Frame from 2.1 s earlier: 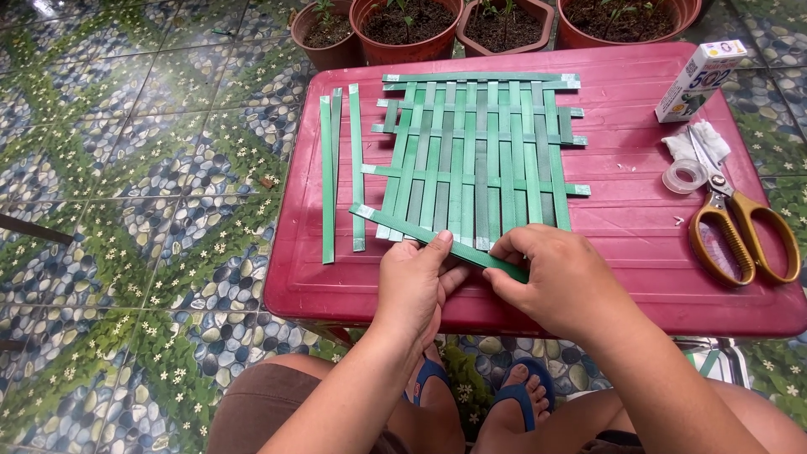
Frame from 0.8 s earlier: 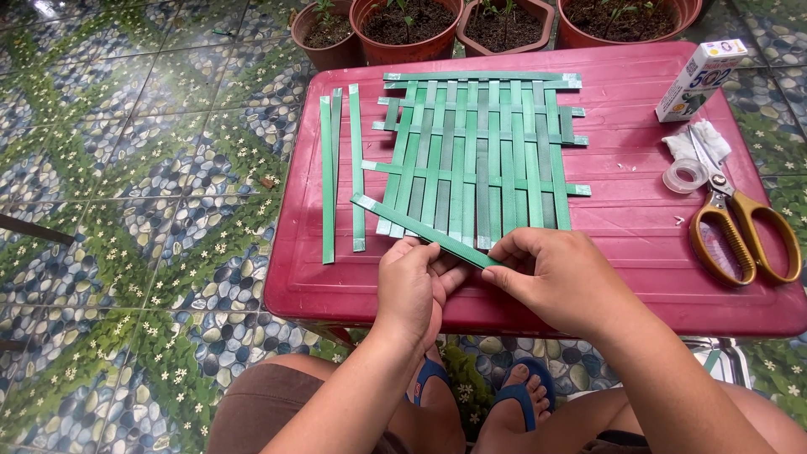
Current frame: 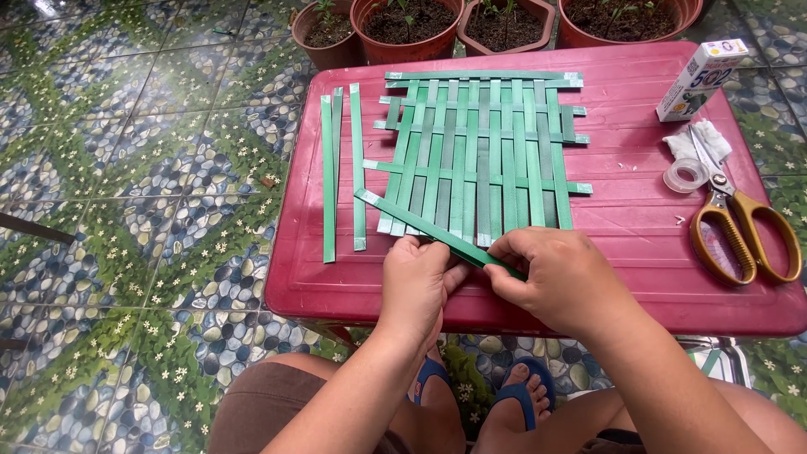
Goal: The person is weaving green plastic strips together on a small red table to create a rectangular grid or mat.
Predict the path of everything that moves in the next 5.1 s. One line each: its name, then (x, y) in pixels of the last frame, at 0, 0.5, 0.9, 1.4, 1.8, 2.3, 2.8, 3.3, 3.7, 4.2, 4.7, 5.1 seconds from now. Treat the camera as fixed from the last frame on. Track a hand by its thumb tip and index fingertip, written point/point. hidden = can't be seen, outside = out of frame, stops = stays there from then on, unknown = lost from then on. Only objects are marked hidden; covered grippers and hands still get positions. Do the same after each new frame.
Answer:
green plastic strip with taped ends: (443, 236) (443, 236) (443, 238) (445, 237) (446, 234) (446, 236) (443, 236) (444, 239) (449, 239) (459, 237) stops
left hand: (453, 250)/(443, 225) (454, 249)/(439, 225) (454, 248)/(443, 219) (447, 252)/(440, 227) (451, 245)/(441, 223) (449, 245)/(441, 226) (470, 225)/(444, 237) (462, 232)/(431, 234) (467, 231)/(430, 235) (470, 236)/(453, 237) (445, 228)/(458, 226) (438, 232)/(451, 229)
right hand: (495, 267)/(495, 259) (489, 268)/(490, 260) (494, 268)/(495, 258) (498, 264)/(498, 255) (503, 255)/(505, 246) (500, 263)/(506, 253) (501, 270)/(504, 256) (498, 266)/(501, 257) (506, 259)/(512, 253) (511, 255)/(513, 248) (515, 252)/(517, 244) (515, 261)/(516, 251)

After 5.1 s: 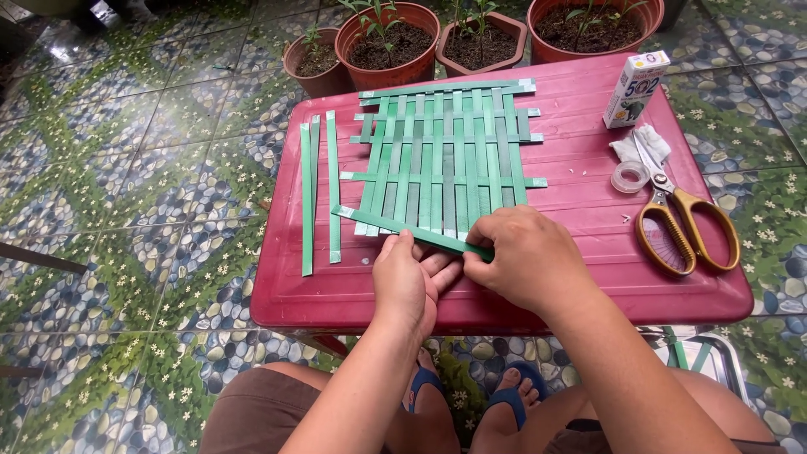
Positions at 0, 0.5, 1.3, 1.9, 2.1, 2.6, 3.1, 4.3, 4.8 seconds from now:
left hand: (405, 234)/(418, 231) (438, 242)/(424, 232) (447, 254)/(429, 238) (443, 252)/(427, 229) (422, 245)/(409, 223) (431, 249)/(416, 223) (432, 246)/(416, 229) (442, 237)/(436, 221) (442, 239)/(435, 221)

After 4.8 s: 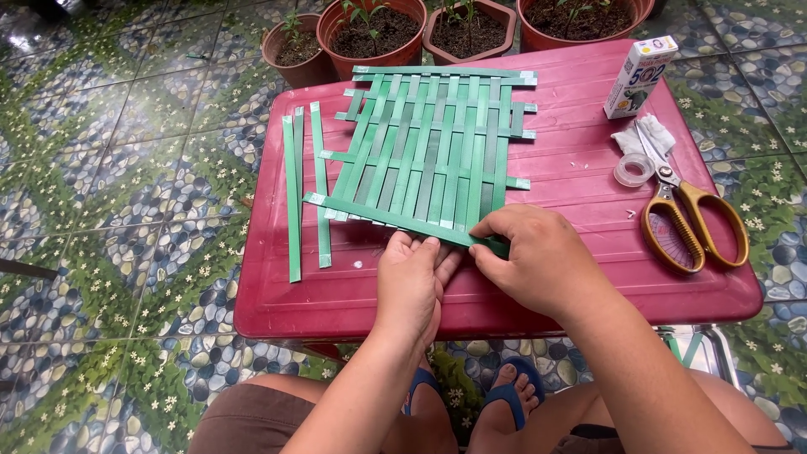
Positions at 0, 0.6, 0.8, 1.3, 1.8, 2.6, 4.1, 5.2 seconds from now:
green plastic strip with taped ends: (403, 222) (405, 224) (405, 224) (404, 225) (406, 225) (409, 237) (406, 242) (405, 244)
left hand: (437, 238)/(429, 218) (439, 242)/(429, 221) (439, 244)/(430, 221) (438, 241)/(429, 220) (441, 248)/(431, 225) (431, 253)/(423, 230) (433, 256)/(426, 239) (429, 264)/(426, 245)
right hand: (478, 248)/(475, 236) (476, 248)/(476, 239) (475, 249)/(476, 240) (479, 247)/(477, 238) (480, 250)/(479, 240) (505, 222)/(508, 219) (472, 238)/(478, 238) (475, 231)/(481, 233)

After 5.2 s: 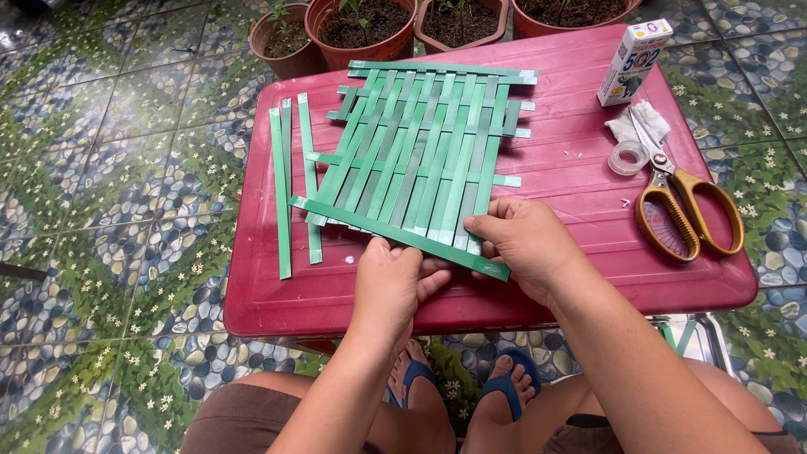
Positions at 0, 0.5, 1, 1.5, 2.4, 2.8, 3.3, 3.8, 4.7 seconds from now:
green plastic strip with taped ends: (397, 235) (396, 233) (395, 229) (401, 227) (425, 242) (435, 239) stops
left hand: (421, 254)/(418, 235) (418, 252)/(413, 236) (423, 245)/(417, 236) (433, 243)/(426, 238) (337, 236)/(341, 204) (343, 239)/(349, 209) (345, 240)/(356, 211) (342, 245)/(352, 224) (358, 232)/(348, 214)
right hand: (468, 220)/(474, 222) (461, 222)/(467, 223) (465, 224)/(470, 223) (469, 225)/(476, 223) (513, 274)/(512, 216) (527, 260)/(510, 233) (531, 256)/(510, 229) (534, 251)/(514, 232) (515, 223)/(515, 210)

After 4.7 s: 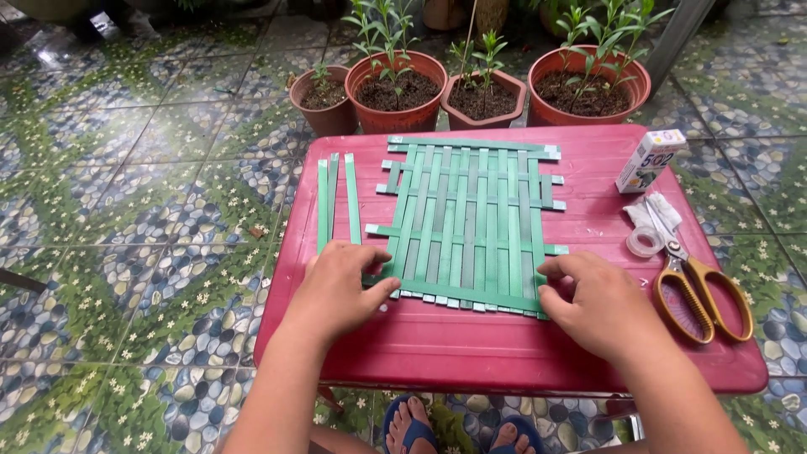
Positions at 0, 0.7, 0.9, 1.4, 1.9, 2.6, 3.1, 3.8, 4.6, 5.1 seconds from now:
woven green strip mat: (468, 219) (477, 225) (477, 225) (477, 225) (476, 225) (485, 220) (495, 175) (482, 185) stops
green plastic strip with taped ends: (464, 295) (474, 300) (474, 300) (474, 300) (476, 300) (484, 309) (489, 274) (470, 266) stops
left hand: (398, 283)/(387, 265) (403, 259)/(395, 249) (405, 273)/(400, 256) (385, 217)/(376, 203) (411, 205)/(397, 201) (409, 207)/(401, 202) (379, 206)/(381, 200) (375, 223)/(374, 208) (384, 234)/(382, 250) (388, 244)/(378, 260)
right hand: (543, 290)/(541, 278) (555, 281)/(554, 268) (556, 275)/(560, 263) (582, 254)/(584, 239) (556, 223)/(558, 216) (575, 222)/(573, 218) (611, 209)/(603, 197) (591, 218)/(597, 211) (564, 241)/(559, 243) (551, 251)/(551, 252)

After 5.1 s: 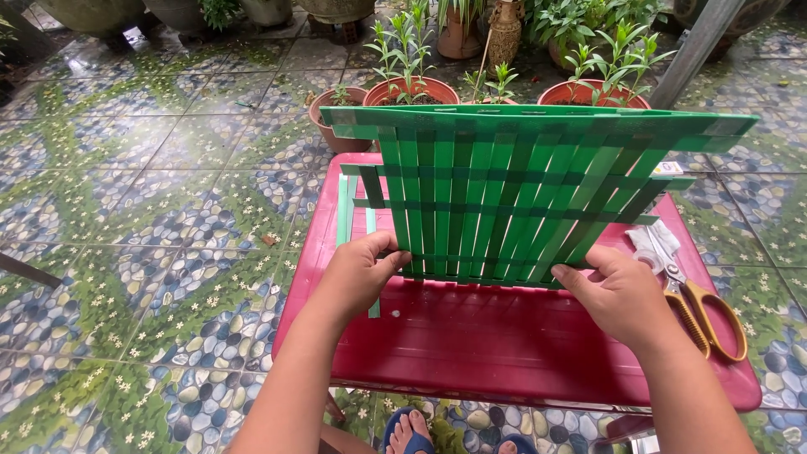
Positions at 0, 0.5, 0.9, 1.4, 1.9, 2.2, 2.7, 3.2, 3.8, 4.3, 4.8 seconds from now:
woven green strip mat: (502, 206) (500, 203) (501, 207) (501, 203) (503, 239) (505, 229) (506, 193) (510, 197) (510, 189) (511, 218) (508, 185)
left hand: (407, 255)/(396, 270) (408, 261)/(399, 277) (408, 265)/(406, 278) (407, 270)/(414, 279) (389, 278)/(395, 276) (388, 272)/(395, 273) (388, 270)/(394, 266) (395, 270)/(397, 270) stops
right hand: (559, 270)/(559, 272) (554, 272)/(543, 266) (552, 277)/(542, 274) (548, 281)/(534, 274) (551, 286)/(535, 276) (552, 283)/(534, 269) (566, 284)/(554, 273) (577, 285)/(568, 283) (574, 288)/(582, 300) (575, 291)/(574, 300) (589, 286)/(573, 288)

